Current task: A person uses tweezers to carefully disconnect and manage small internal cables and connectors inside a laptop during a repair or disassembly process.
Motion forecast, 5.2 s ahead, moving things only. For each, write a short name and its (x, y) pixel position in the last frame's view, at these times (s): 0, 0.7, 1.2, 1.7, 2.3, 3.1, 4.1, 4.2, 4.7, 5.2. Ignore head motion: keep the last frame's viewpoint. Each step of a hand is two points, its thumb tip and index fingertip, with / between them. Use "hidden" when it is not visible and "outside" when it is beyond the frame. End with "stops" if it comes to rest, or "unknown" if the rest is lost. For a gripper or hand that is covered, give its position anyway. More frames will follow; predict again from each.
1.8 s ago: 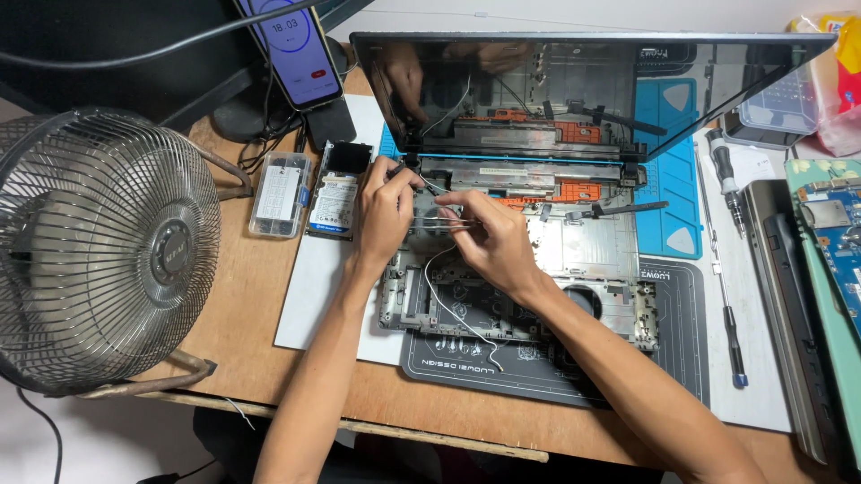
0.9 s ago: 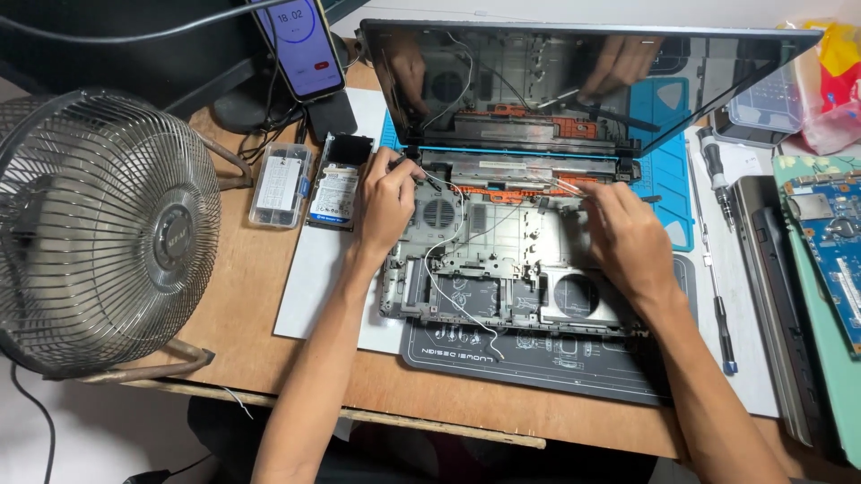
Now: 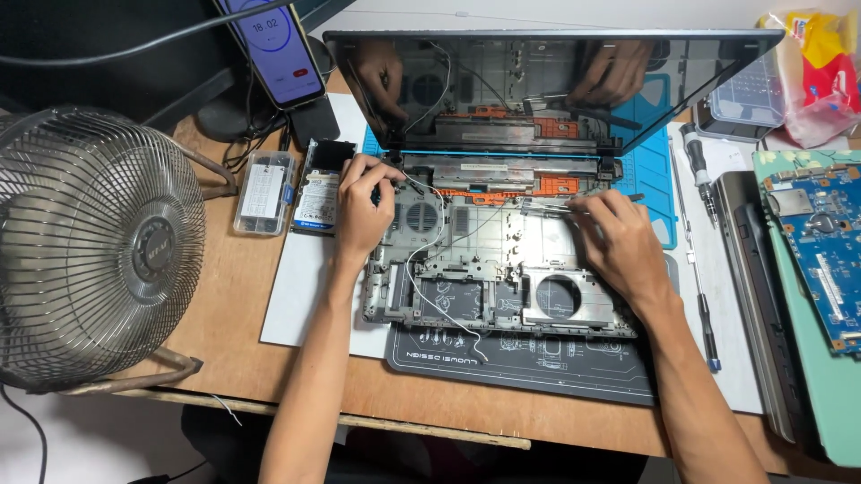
silver metal tweezers: (558, 208) (558, 217) (555, 218) (552, 218) (567, 209) (720, 196) (658, 196) (656, 197) (657, 200) (648, 222)
left hand: (381, 172)/(400, 184) (384, 179)/(400, 183) (387, 162)/(398, 179) (379, 165)/(392, 184) (378, 172)/(390, 190) (380, 177)/(398, 187) (405, 190)/(409, 167) (411, 184)/(412, 173) (371, 158)/(368, 164) (373, 156)/(377, 160)
right hand: (575, 219)/(569, 210) (573, 222)/(566, 214) (568, 223)/(563, 214) (568, 225)/(561, 215) (582, 222)/(582, 213) (742, 206)/(728, 193) (646, 186)/(664, 172) (643, 186)/(660, 173) (645, 185)/(657, 173) (494, 225)/(499, 225)

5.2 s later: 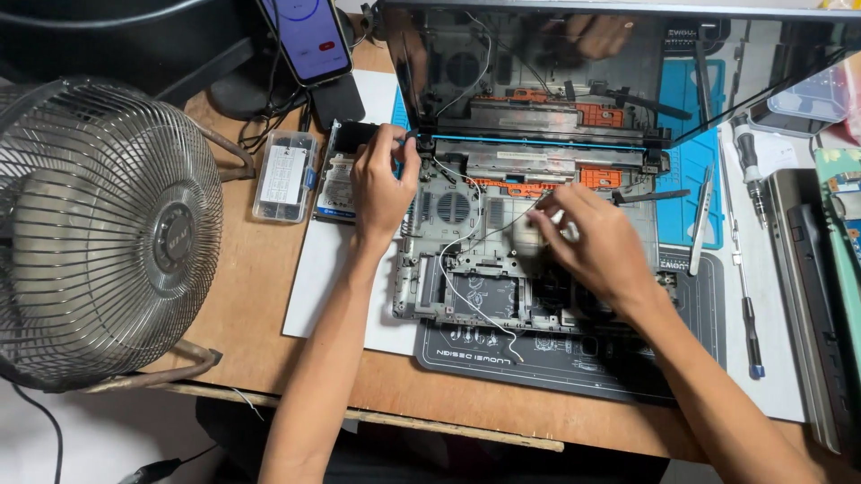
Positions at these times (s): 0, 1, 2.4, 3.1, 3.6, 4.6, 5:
thin white antenna wire: (443, 254) (458, 240) (459, 246) (457, 247) (455, 250) (456, 246) (465, 240)
left hand: (409, 139)/(413, 144) (407, 141)/(405, 145) (417, 143)/(423, 133) (411, 144)/(427, 162) stops
right hand: (536, 218)/(542, 218) (454, 166)/(455, 160) (461, 173)/(459, 168) (462, 177)/(459, 174) (460, 181)/(459, 176) (464, 176)/(461, 173) (468, 169)/(469, 161)

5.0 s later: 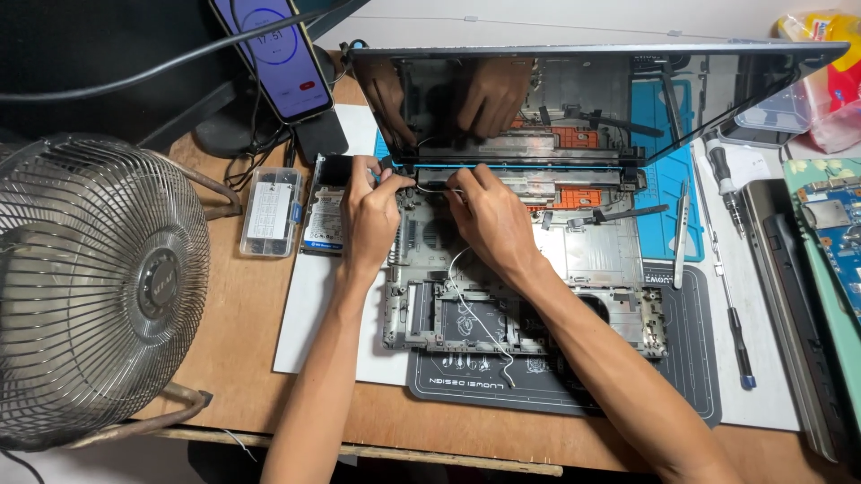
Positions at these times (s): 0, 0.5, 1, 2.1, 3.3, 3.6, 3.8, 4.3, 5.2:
black flat pry tool: (632, 212) (632, 212) (632, 212) (632, 212) (632, 212) (632, 212) (632, 212) (623, 207) (608, 228)
thin white antenna wire: (452, 266) (454, 268) (452, 269) (439, 284) stops
left hand: (389, 175)/(408, 190) (391, 177)/(410, 195) (395, 177)/(412, 196) (396, 179)/(410, 192) (412, 193)/(424, 197) (417, 192)/(429, 193) (417, 191)/(429, 192) (413, 196)/(431, 190) (399, 194)/(421, 175)
right hand: (451, 197)/(451, 190) (453, 197)/(454, 192) (447, 202)/(449, 197) (436, 209)/(437, 204) (516, 217)/(520, 211) (686, 230)/(687, 227) (644, 237)/(641, 220) (623, 222)/(620, 217) (626, 240)/(605, 224)

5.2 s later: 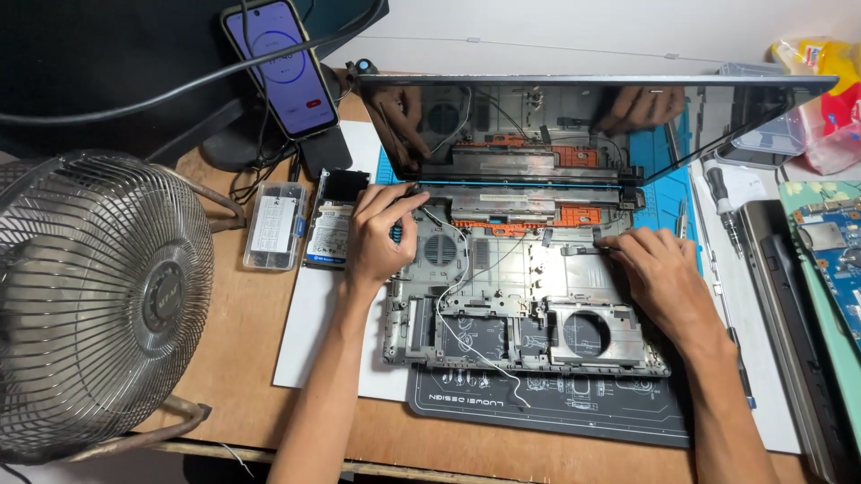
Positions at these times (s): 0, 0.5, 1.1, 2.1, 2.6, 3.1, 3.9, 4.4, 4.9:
black flat pry tool: (608, 247) (613, 250) (664, 260) (665, 262) (486, 228) (413, 185) (418, 184) (421, 185) (445, 196)
left hand: (403, 211)/(426, 193) (401, 205)/(419, 189) (404, 196)/(411, 188) (391, 199)/(408, 203) (393, 196)/(408, 214) (394, 198)/(406, 214) (399, 200)/(403, 210) (391, 195)/(412, 215) (394, 195)/(411, 214)
right hand: (626, 260)/(605, 244) (614, 262)/(616, 247) (650, 251)/(668, 254) (656, 250)/(659, 249) (482, 230)/(472, 221) (417, 189)/(414, 189) (424, 186)/(415, 185) (426, 193)/(419, 190) (448, 202)/(439, 196)

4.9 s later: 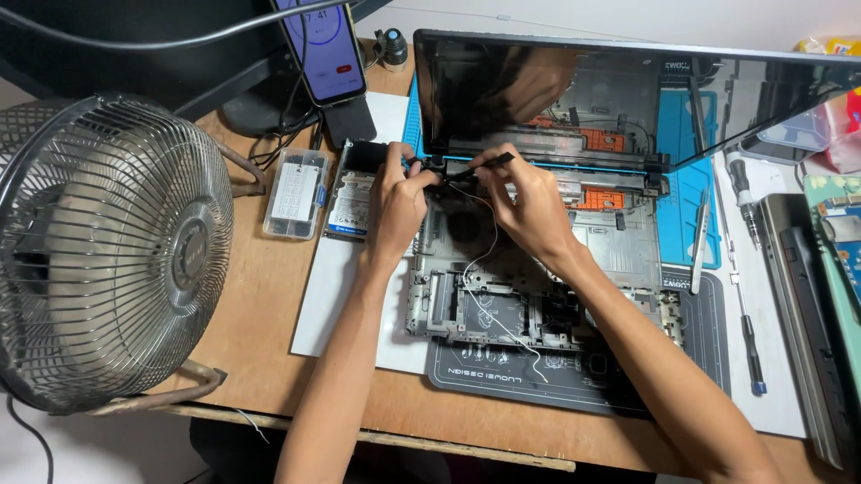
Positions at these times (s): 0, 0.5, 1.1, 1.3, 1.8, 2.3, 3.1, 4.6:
black flat pry tool: (479, 167) (535, 202) (535, 192) (534, 190) (501, 202) (492, 203) (485, 210) (494, 200)
right hand: (481, 174)/(473, 166) (540, 204)/(533, 194) (521, 199)/(525, 190) (523, 201)/(517, 191) (490, 223)/(488, 202) (477, 226)/(473, 206) (466, 231)/(458, 218) (480, 210)/(472, 198)

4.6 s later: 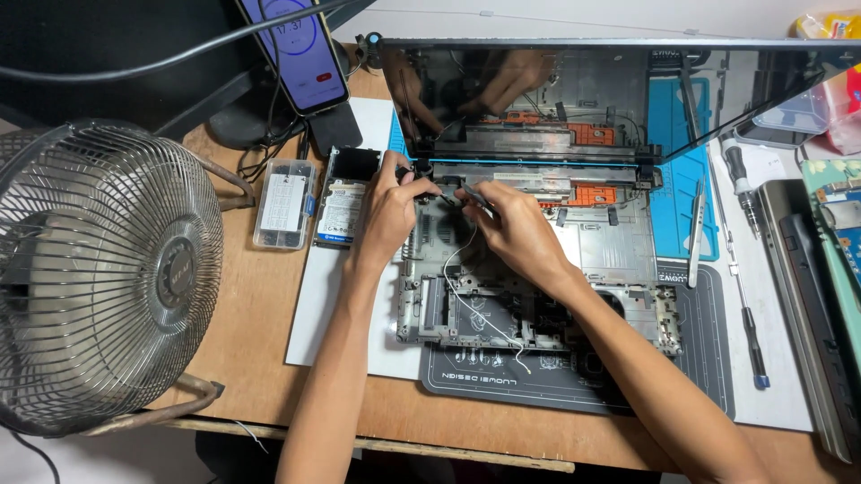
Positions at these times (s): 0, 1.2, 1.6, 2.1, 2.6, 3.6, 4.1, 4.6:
black flat pry tool: (480, 202) (468, 211) (466, 213) (477, 195) (489, 188) (480, 198) (477, 201) (483, 196)
right hand: (467, 213)/(458, 202) (465, 222)/(455, 208) (463, 224)/(454, 208) (478, 203)/(475, 201) (477, 189)/(471, 182) (469, 199)/(471, 200) (466, 203)/(468, 205) (477, 196)/(479, 199)

